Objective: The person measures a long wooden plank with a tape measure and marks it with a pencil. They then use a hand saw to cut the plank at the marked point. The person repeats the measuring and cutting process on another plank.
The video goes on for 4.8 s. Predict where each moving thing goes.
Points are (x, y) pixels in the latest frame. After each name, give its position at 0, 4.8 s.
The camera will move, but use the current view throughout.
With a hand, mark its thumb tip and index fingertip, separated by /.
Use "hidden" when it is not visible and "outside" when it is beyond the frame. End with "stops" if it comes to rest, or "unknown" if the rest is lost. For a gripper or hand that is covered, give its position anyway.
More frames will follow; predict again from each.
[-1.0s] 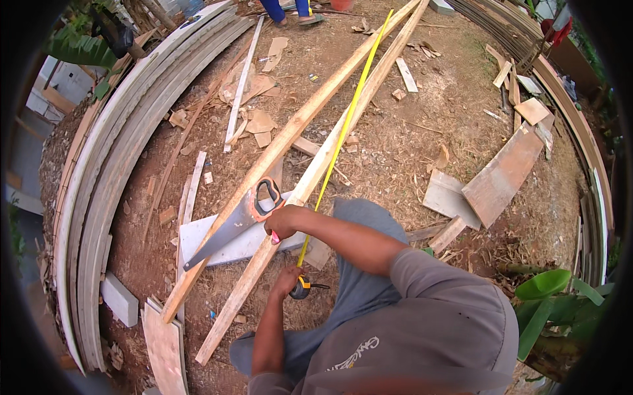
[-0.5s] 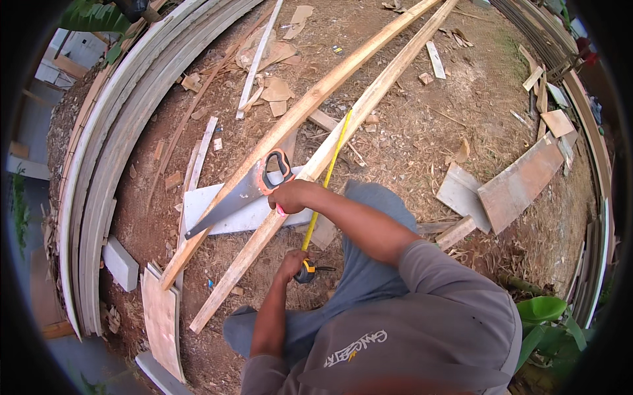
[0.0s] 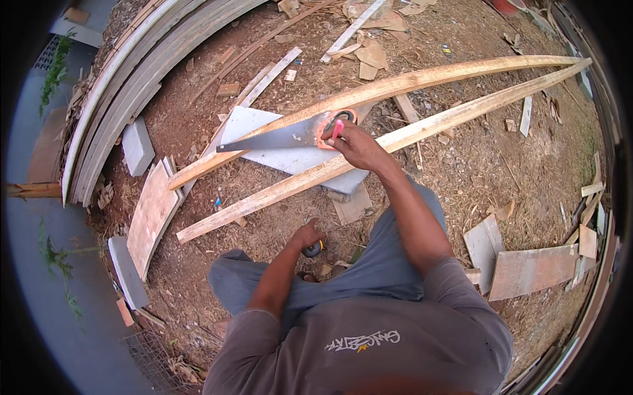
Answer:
right hand: (329, 143)/(326, 138) (108, 345)/(28, 216)

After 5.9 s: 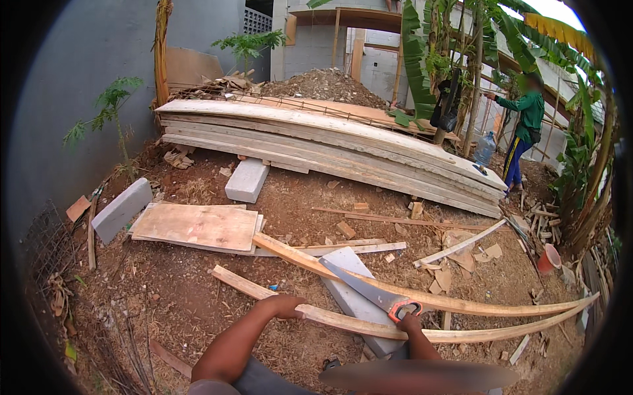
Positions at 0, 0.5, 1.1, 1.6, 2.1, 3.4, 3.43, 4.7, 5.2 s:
hand saw with orange handle: (374, 293) (372, 292) (373, 293) (372, 293) (372, 287) (392, 277) (391, 277) (378, 286) (382, 286)
left hand: (303, 319)/(305, 303) (297, 325)/(299, 310) (298, 331)/(300, 318) (294, 331)/(300, 318) (284, 313)/(284, 298) (245, 355)/(239, 354) (245, 352)/(239, 352) (291, 314)/(297, 281) unknown
right hand: (396, 321)/(407, 315) (403, 320)/(407, 319) (397, 325)/(403, 319) (396, 323)/(399, 318) (401, 312)/(405, 308) (376, 305)/(378, 307) (376, 304)/(378, 306) (364, 304)/(368, 302) (368, 305)/(373, 300)

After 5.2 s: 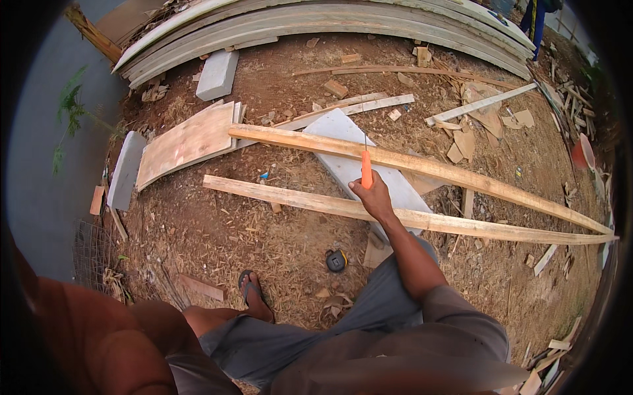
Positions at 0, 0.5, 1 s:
right hand: (351, 184)/(362, 176) (361, 183)/(370, 173) (356, 196)/(369, 184)

